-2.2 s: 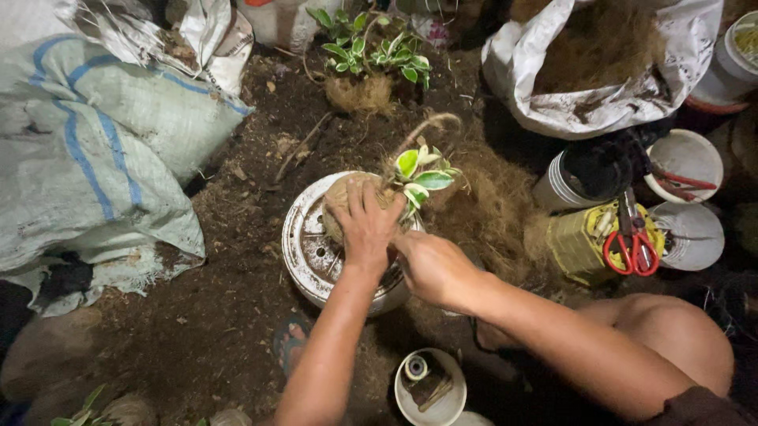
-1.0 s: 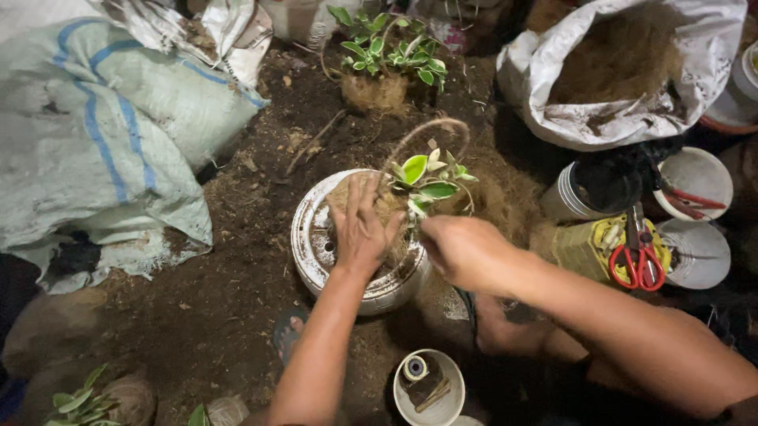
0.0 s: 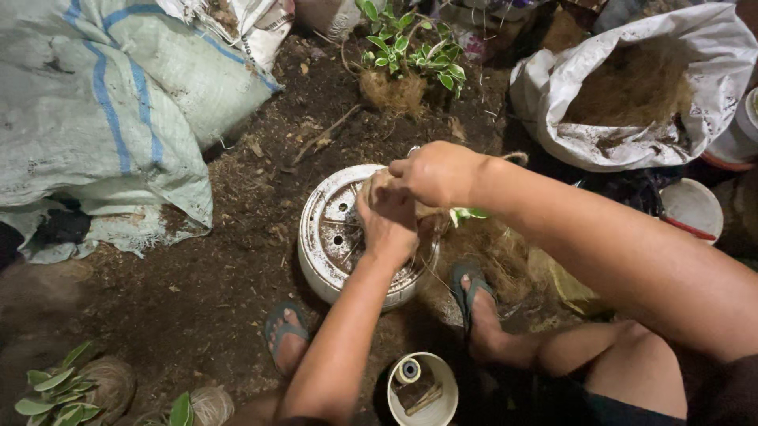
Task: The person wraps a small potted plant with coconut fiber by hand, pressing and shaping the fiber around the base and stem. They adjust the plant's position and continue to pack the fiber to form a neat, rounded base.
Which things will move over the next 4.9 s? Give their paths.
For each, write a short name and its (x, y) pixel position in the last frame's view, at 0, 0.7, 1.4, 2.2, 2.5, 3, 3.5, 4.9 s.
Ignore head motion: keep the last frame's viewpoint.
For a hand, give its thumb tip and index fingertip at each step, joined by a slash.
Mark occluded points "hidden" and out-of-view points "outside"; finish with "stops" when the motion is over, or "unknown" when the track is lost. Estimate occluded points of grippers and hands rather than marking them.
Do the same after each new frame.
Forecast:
variegated plant in coconut fiber ball with twine loop: (400, 207) (401, 203) (415, 201) (418, 201) (414, 204) (418, 205) (425, 200) (420, 195)
thin wrapping thread: hidden hidden (505, 180) hidden hidden (516, 129) hidden hidden
left hand: (437, 218)/(412, 184) (433, 226)/(419, 194) (434, 227)/(427, 196) (436, 229)/(429, 198) (434, 230)/(425, 199) (421, 246)/(424, 211) (423, 202)/(409, 174) (431, 194)/(401, 171)
right hand: (414, 198)/(394, 188) (426, 176)/(429, 177) (536, 146)/(533, 138) (616, 182)/(609, 181) (659, 138)/(649, 149) (586, 72)/(588, 72) (529, 193)/(527, 199) (477, 311)/(459, 293)

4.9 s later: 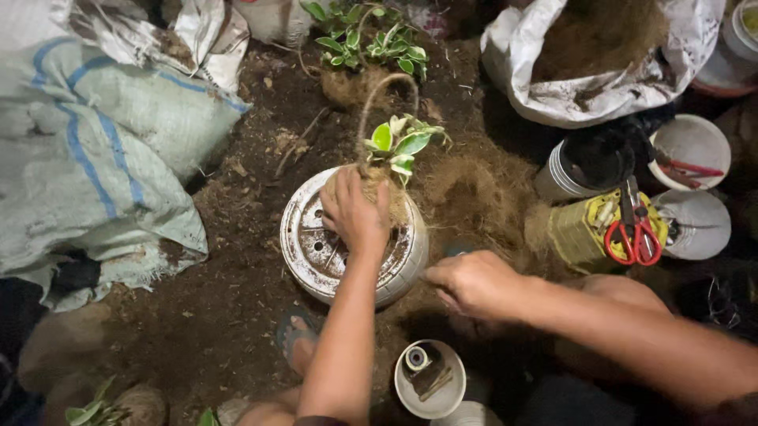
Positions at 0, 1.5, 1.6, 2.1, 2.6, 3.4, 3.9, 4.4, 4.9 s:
left hand: (386, 186)/(354, 170) (395, 195)/(366, 176) (396, 193)/(368, 175) (397, 193)/(369, 173) (410, 198)/(371, 174) (414, 200)/(365, 176) (400, 195)/(363, 175) (404, 201)/(361, 178) (411, 205)/(367, 182)
right hand: (446, 293)/(428, 278) (428, 209)/(396, 176) (428, 200)/(398, 162) (399, 189)/(376, 166) (506, 234)/(505, 226) (426, 290)/(415, 273) (437, 226)/(430, 223) (349, 290)/(352, 279) (311, 169)/(306, 169)

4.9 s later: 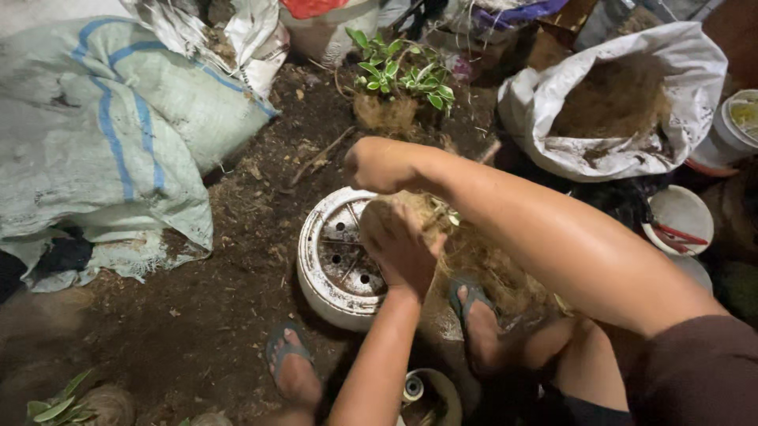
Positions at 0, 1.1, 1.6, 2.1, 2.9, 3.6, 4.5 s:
left hand: (443, 235)/(404, 205) (436, 230)/(404, 201) (433, 237)/(403, 210) (433, 244)/(402, 212) (423, 225)/(389, 198) (427, 231)/(384, 200) (411, 242)/(413, 226)
right hand: (359, 184)/(352, 183) (431, 218)/(434, 223) (531, 113)/(528, 104) (441, 128)/(440, 125) (500, 249)/(499, 252) (465, 222)/(460, 219) (451, 241)/(445, 241)

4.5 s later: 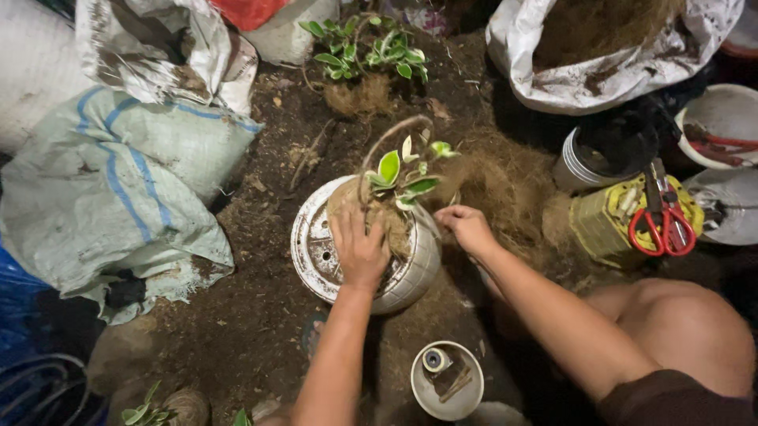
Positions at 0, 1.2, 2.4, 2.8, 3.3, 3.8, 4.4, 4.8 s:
variegated plant in coconut fiber ball with twine loop: (377, 213) (383, 213) (393, 220) (384, 230) (385, 233) (380, 238) (323, 290) outside
left hand: (385, 231)/(382, 216) (389, 229)/(406, 197) (386, 215)/(359, 174) (370, 224)/(345, 199) (397, 240)/(375, 223) (384, 251)/(362, 223) (282, 312)/(284, 240) outside/(289, 378)
right hand: (439, 217)/(435, 217) (403, 264)/(401, 247) (410, 240)/(403, 234) (410, 237)/(407, 233) (410, 269)/(406, 273) (388, 287)/(385, 290) (398, 325)/(395, 328) (342, 346)/(339, 340)

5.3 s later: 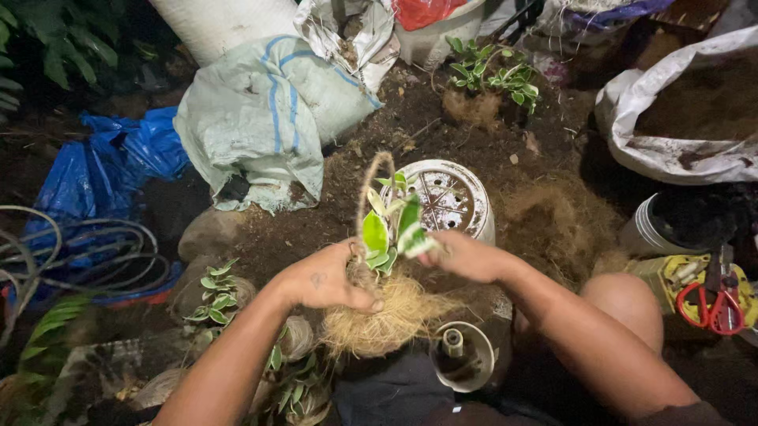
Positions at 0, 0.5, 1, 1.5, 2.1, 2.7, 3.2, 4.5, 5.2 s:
variegated plant in coconut fiber ball with twine loop: (379, 302) (393, 287) (390, 284) (394, 262) (394, 251) (402, 261) (380, 293) (378, 281) (390, 306)
left hand: (381, 311)/(379, 255) (403, 290)/(377, 236) (400, 279)/(359, 248) (401, 261)/(376, 245) (400, 251)/(373, 245) (372, 258)/(369, 236) (368, 303)/(351, 259) (380, 287)/(374, 267) (368, 321)/(357, 250)
right hand: (417, 256)/(422, 265) (451, 261)/(422, 227) (432, 250)/(410, 228) (440, 297)/(424, 273) (439, 341)/(429, 345) (428, 321)/(421, 317) (413, 263)/(412, 263) (412, 361)/(405, 355) (437, 258)/(437, 263)

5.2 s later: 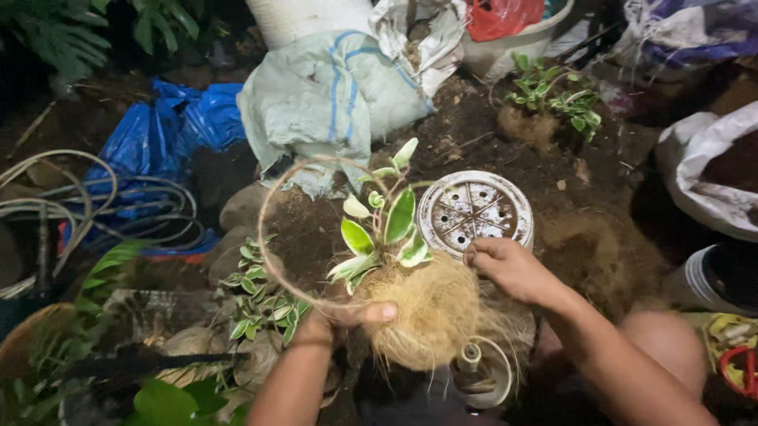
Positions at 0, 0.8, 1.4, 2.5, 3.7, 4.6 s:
variegated plant in coconut fiber ball with twine loop: (415, 302) (395, 291) (395, 299) (387, 298) (420, 281) (414, 272)
small variegated leaf sprig: hidden (399, 258) (409, 288) (317, 280) hidden (478, 181)
left hand: (392, 310)/(392, 243) (374, 275)/(380, 275) (386, 323)/(332, 295) (311, 271)/(319, 240) (440, 213)/(440, 203) (397, 287)/(383, 234)
right hand: (467, 266)/(465, 273) (414, 312)/(439, 300) (416, 328)/(445, 322) (410, 331)/(441, 326) (458, 311)/(467, 311) (450, 292)/(467, 292)

